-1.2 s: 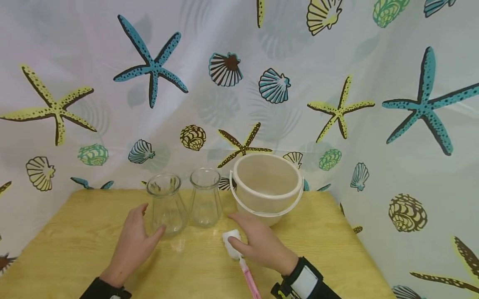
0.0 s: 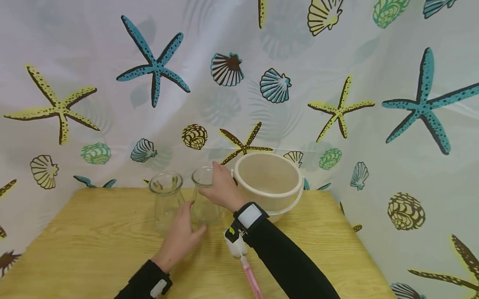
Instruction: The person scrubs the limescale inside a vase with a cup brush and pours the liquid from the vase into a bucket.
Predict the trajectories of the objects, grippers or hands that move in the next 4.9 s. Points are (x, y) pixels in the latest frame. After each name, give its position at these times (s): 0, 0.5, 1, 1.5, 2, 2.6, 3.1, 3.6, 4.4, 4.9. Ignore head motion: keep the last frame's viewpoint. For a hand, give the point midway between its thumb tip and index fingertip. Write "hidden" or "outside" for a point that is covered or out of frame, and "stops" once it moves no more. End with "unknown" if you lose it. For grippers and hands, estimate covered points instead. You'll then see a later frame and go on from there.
clear glass vase: (204, 197) (205, 198) (207, 201) (210, 209) (207, 241) (202, 254) (203, 256) (202, 256) (201, 260) (201, 260)
left hand: (203, 208) (205, 200) (208, 199) (217, 201) (215, 225) (212, 238) (212, 243) (211, 244) (209, 249) (209, 249)
right hand: (210, 173) (209, 176) (209, 180) (211, 190) (209, 219) (203, 231) (215, 230) (247, 259) (249, 275) (246, 288)

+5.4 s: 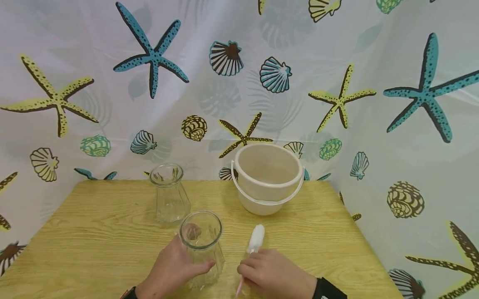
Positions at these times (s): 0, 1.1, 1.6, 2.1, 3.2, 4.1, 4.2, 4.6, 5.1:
pink cup brush with white sponge head: (250, 256) (249, 213) (225, 220) (213, 224) (207, 240) (200, 241) (199, 241) (198, 239) (204, 237)
right hand: (243, 272) (254, 215) (229, 215) (216, 217) (204, 229) (198, 234) (196, 232) (196, 226) (204, 229)

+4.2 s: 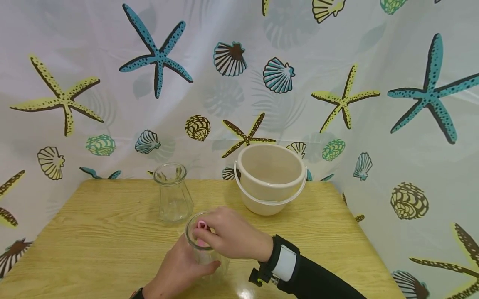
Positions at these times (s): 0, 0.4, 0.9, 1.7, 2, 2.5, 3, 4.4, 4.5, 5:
right hand: (199, 230) (199, 224) (207, 227) (200, 225) (201, 221) (207, 227) (203, 232) (208, 226) (207, 229) (202, 231)

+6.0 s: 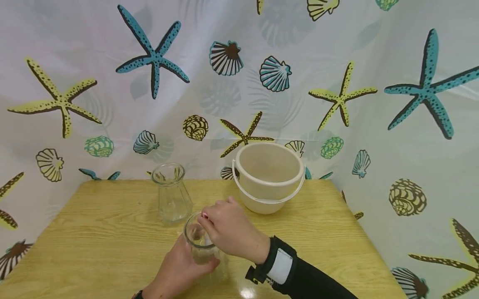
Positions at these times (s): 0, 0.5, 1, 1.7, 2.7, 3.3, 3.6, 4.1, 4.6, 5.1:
pink cup brush with white sponge head: (207, 233) (207, 238) (200, 239) (204, 233) (206, 238) (199, 239) (200, 237) (206, 235) (207, 238) (207, 240)
right hand: (206, 220) (204, 228) (200, 226) (203, 218) (202, 228) (198, 226) (200, 223) (202, 222) (203, 230) (199, 233)

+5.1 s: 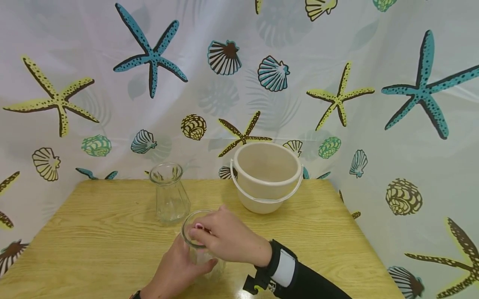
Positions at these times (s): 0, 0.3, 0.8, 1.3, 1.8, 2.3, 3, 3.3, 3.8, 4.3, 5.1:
right hand: (197, 232) (196, 229) (199, 222) (201, 222) (199, 230) (199, 233) (198, 223) (200, 219) (202, 223) (198, 228) (197, 221)

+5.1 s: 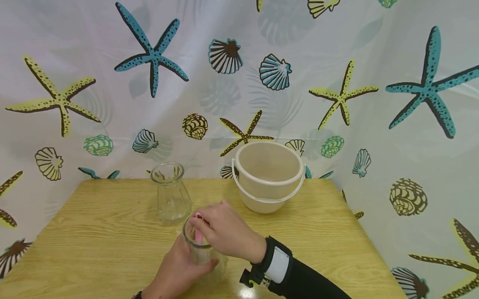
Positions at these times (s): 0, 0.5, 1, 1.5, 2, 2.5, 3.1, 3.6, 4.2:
right hand: (198, 221) (202, 220) (202, 228) (200, 227) (199, 223) (202, 219) (204, 221) (203, 230) (200, 225)

